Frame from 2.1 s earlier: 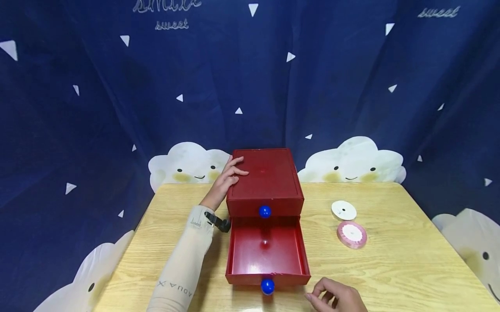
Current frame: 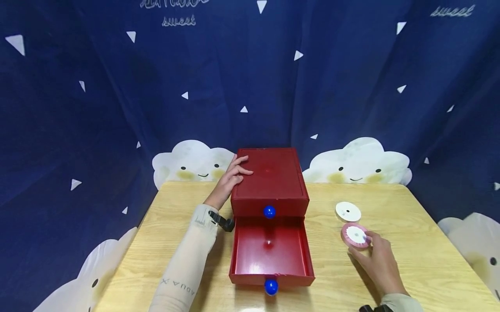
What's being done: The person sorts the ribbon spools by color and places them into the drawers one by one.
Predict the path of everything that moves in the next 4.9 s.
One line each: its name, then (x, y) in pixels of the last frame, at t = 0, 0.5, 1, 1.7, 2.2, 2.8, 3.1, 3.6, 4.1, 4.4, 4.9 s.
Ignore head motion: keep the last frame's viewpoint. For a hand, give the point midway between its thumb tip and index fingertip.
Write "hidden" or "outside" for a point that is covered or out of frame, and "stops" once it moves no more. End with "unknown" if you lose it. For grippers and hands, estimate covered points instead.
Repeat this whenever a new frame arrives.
pink ribbon spool: (355, 236) (355, 235) (354, 235) (352, 235) (347, 234) (341, 233) (337, 233) (332, 234) (320, 236) (308, 237) (292, 241)
right hand: (359, 241) (354, 235) (352, 231) (348, 230) (343, 229) (336, 228) (332, 228) (325, 228) (312, 231) (301, 232) (283, 238)

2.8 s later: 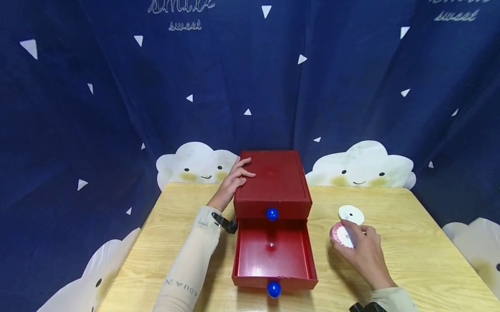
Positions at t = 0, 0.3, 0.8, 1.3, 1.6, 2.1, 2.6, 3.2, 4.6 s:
pink ribbon spool: (344, 236) (340, 236) (335, 237) (323, 238) (311, 239) (295, 243) (281, 247) (274, 247) (272, 249)
right hand: (339, 231) (335, 231) (328, 231) (315, 234) (304, 234) (286, 240) (272, 247) (267, 250) (269, 255)

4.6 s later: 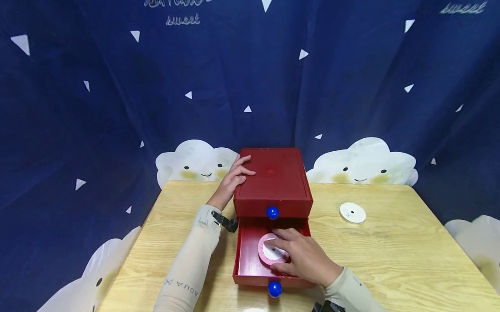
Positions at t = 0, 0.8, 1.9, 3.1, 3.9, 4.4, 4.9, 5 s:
red drawer with blue knob: (275, 280) (275, 280) (275, 280) (276, 281) (278, 280) (277, 274) (277, 264) (277, 263)
pink ribbon spool: (273, 249) (286, 250) stops
right hand: (270, 254) (277, 251) (279, 303) (274, 293) (278, 290) (276, 281) (277, 272) (277, 271)

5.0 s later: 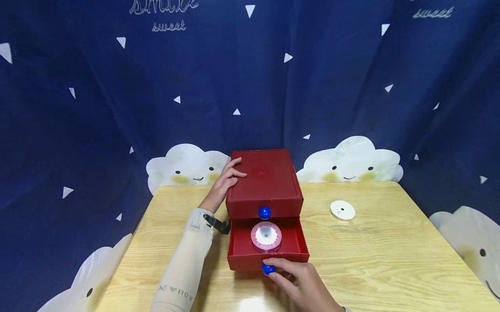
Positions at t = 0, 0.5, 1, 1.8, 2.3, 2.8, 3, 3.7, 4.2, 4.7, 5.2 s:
red drawer with blue knob: (268, 262) (267, 255) (267, 248) (266, 234) (265, 228) stops
right hand: (268, 269) (270, 261) (269, 253) (268, 239) (268, 231) (268, 228) (267, 228) (269, 237) (270, 241) (266, 242) (265, 245)

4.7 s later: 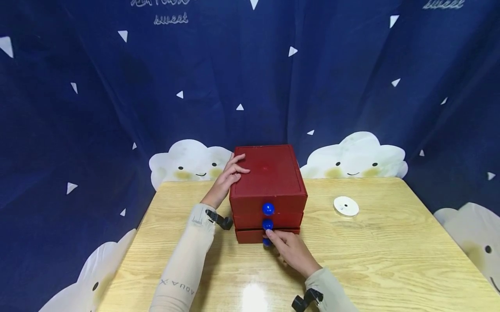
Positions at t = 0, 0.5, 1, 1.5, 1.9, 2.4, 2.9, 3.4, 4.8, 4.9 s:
red drawer with blue knob: (267, 237) (268, 239) (268, 245) (268, 253) (270, 260) (270, 262) (272, 261) (272, 265) (272, 289) (272, 290)
right hand: (269, 239) (268, 242) (268, 249) (268, 258) (269, 265) (271, 267) (273, 266) (273, 268) (271, 297) (272, 297)

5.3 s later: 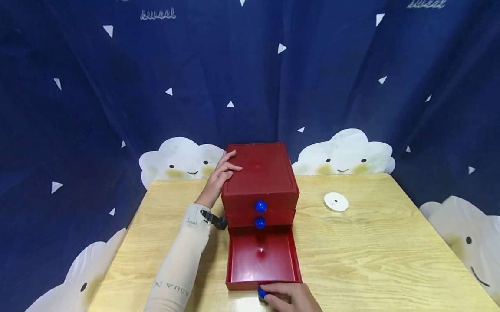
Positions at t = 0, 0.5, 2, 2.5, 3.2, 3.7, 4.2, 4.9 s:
white ribbon spool: (336, 202) (336, 202) (336, 202) (334, 202) (334, 211) (325, 218) (309, 242) (277, 248)
right hand: (265, 294) (297, 294) (338, 208) (332, 201) (331, 209) (323, 220) (308, 246) (278, 256)

